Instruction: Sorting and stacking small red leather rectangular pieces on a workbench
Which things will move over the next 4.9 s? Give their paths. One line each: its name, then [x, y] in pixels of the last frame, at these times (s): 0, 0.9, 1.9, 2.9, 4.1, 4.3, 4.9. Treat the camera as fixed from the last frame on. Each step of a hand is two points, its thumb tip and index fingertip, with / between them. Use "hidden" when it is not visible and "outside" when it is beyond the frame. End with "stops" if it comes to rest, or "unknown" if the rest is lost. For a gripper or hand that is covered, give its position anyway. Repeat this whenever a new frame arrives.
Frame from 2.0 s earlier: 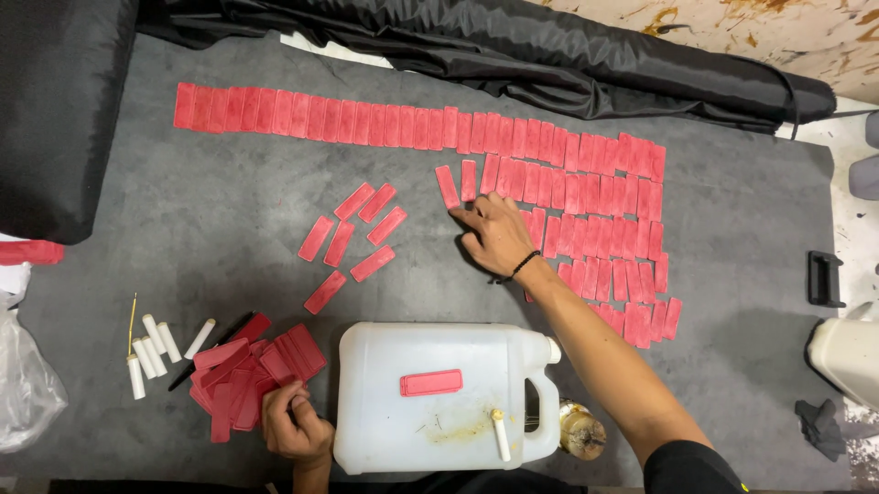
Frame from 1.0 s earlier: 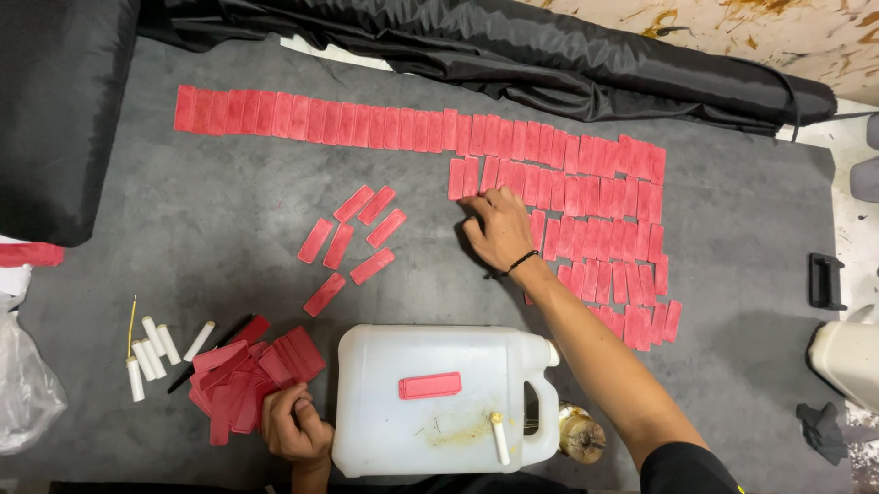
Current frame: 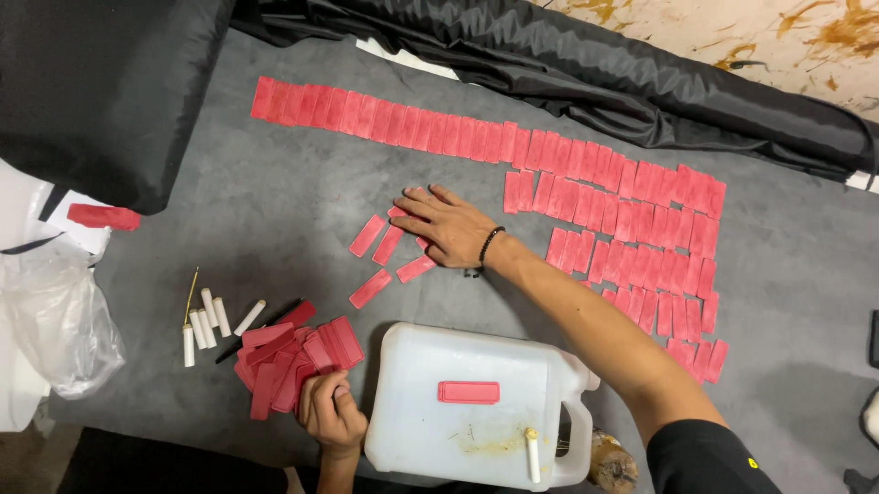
red leather piece: [400, 213] [458, 192] [480, 182] hidden [479, 184] stops
red leather piece: [449, 201] [479, 191] [500, 180] hidden [498, 181] stops
red leather piece: [424, 240] [450, 221] [453, 220] [457, 190] stops
red leather piece: [367, 235] [367, 235] [367, 235] [367, 235] [437, 248] [448, 243] [500, 237]
red leather piece: [387, 244] [387, 244] [387, 244] [387, 244] [441, 263] [443, 263] [491, 248]
red leather piece: [416, 268] [416, 268] [416, 268] [416, 268] [440, 279] [439, 275] [499, 238]
right hand: [432, 239]/[397, 215] [462, 235]/[451, 214] [468, 221]/[464, 204] [463, 170]/[463, 164] [454, 286]/[441, 252] [445, 294]/[419, 273] [500, 243]/[511, 234]

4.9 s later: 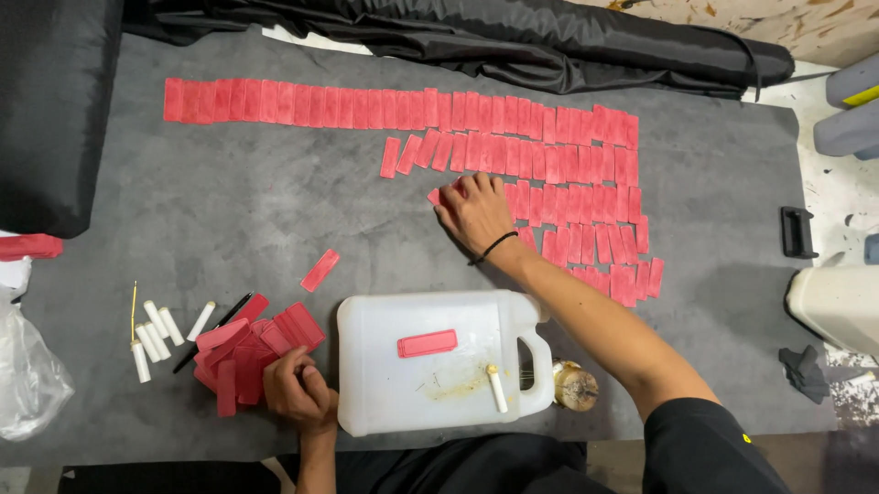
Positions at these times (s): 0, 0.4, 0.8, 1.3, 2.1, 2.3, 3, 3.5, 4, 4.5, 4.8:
red leather piece: [439, 198] [469, 190] hidden hidden [481, 206] [488, 201] stops
red leather piece: [432, 211] [459, 199] [460, 203] [461, 209] [467, 208] [470, 198] stops
left hand: [301, 366]/[304, 350] [301, 367]/[303, 351] [300, 367]/[304, 350] [300, 368]/[304, 351] [310, 368]/[310, 348] [307, 369]/[308, 351] [305, 368]/[303, 351] [300, 370]/[303, 355] [295, 362]/[295, 351] [323, 281]/[323, 257] [321, 288]/[319, 269]
right hand: [437, 203]/[446, 193] [481, 201]/[466, 185] [461, 211]/[451, 192] [458, 205]/[449, 180] [486, 245]/[472, 235] [483, 241]/[466, 225] [482, 218]/[465, 194] [457, 226]/[441, 204] [502, 236]/[492, 213] [477, 371]/[464, 353] [437, 360]/[415, 338]

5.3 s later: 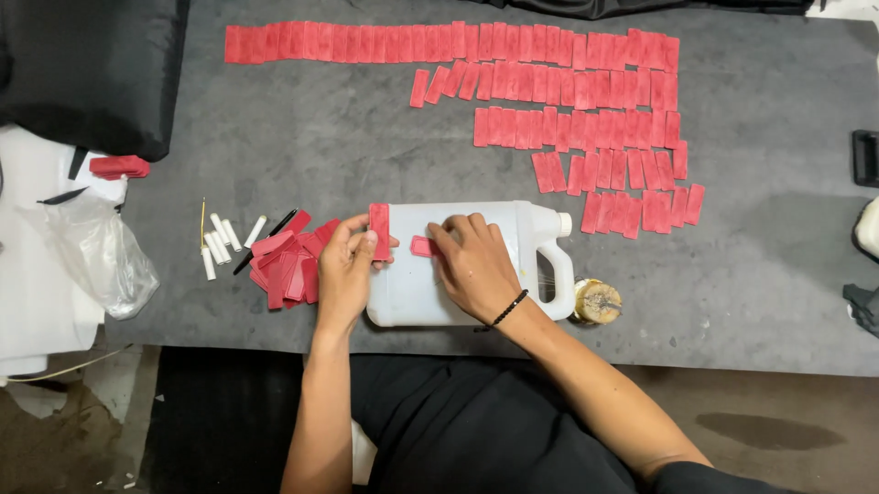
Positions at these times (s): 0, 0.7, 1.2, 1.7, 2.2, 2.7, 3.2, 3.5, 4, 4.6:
red leather piece: [379, 231] [610, 217] [540, 172] [539, 167] [540, 165] [541, 171] [528, 176] stops
left hand: [370, 234]/[375, 216] [408, 232]/[416, 226] [405, 240]/[402, 225] [398, 245]/[393, 226] stops
right hand: [437, 259]/[426, 237] [616, 224]/[617, 215] [554, 175]/[551, 158] [552, 172]/[543, 160] [541, 179]/[550, 170] [544, 167]/[546, 162] [552, 155]/[542, 154] [561, 164]/[546, 158] [567, 197]/[546, 193] [562, 193]/[542, 174]

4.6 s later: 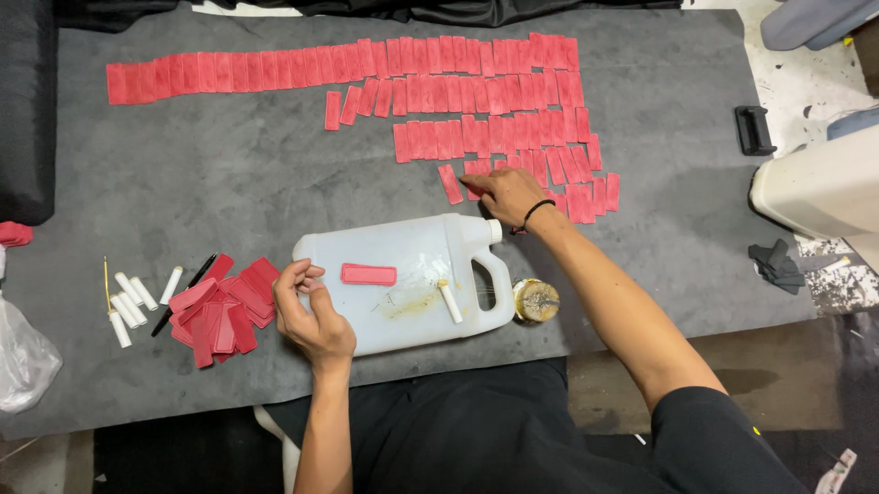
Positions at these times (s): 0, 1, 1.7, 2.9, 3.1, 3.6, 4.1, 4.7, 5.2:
red leather piece with border: [369, 274] [369, 274] [369, 274] [356, 264] [353, 263] [359, 250] [360, 260] stops
bunch of red leather pieces: [255, 285] [255, 285] [255, 285] [255, 285] [255, 285] [255, 285] [255, 285] [238, 278] [237, 277]
left hand: [316, 283]/[310, 264] [315, 281]/[308, 261] [313, 278]/[309, 260] [318, 271]/[328, 251] [313, 270]/[318, 249] [330, 274]/[329, 256] [192, 297]/[186, 283] [143, 333]/[146, 322] [140, 335]/[143, 323]
right hand: [486, 196]/[464, 180] [483, 188]/[461, 173] [477, 191]/[449, 188] [366, 287]/[353, 251] [362, 276]/[348, 245] [361, 264]/[358, 242] [352, 268]/[352, 251] [246, 300]/[245, 269] [241, 295]/[246, 268]

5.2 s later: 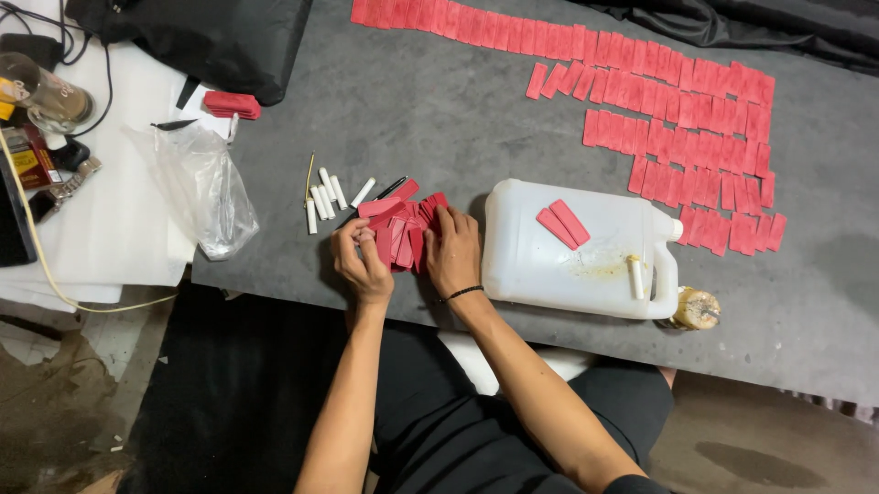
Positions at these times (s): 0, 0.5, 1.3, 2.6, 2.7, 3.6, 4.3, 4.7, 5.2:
bunch of red leather pieces: [431, 211] [432, 210] [445, 199] [550, 298] [554, 297] [509, 290] [529, 283] [542, 291] [544, 286]
red leather piece with border: hidden hidden hidden hidden hidden [596, 247] [584, 233] stops
left hand: [365, 233]/[369, 224] [364, 235]/[372, 224] [355, 236]/[360, 227] [563, 298]/[560, 284] [558, 298]/[553, 282] [523, 292]/[525, 283] [530, 292]/[534, 280] [553, 295]/[550, 286] [554, 293]/[546, 280]
right hand: [427, 228]/[439, 206] [431, 233]/[437, 204] [449, 220]/[455, 183] [601, 295]/[605, 288] [596, 293]/[601, 287] [594, 257]/[599, 243] [549, 299]/[549, 277] [564, 302]/[568, 292] [574, 294]/[577, 287]

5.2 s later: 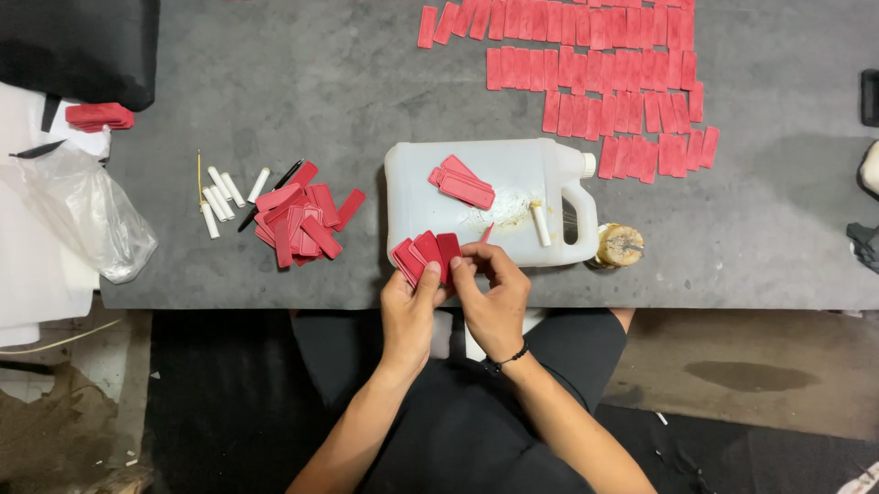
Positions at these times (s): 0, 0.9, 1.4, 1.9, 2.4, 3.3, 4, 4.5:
bunch of red leather pieces: [424, 258] [434, 266] [435, 266] [418, 264] [388, 257] [414, 264] [414, 266] [420, 257]
red leather piece with border: hidden hidden [483, 269] [454, 258] [452, 183] [461, 195] hidden hidden
left hand: [437, 263]/[437, 250] [448, 274]/[457, 262] [447, 267]/[455, 260] [443, 267]/[437, 256] [408, 263]/[405, 248] [435, 273]/[444, 267] [425, 282]/[430, 250] [430, 268]/[439, 248]
right hand: [457, 261]/[460, 253] [456, 295]/[453, 289] [481, 275]/[482, 271] [461, 271]/[461, 262] [466, 203]/[459, 194] [437, 269]/[428, 256] [475, 196]/[469, 185] [434, 260]/[437, 239]

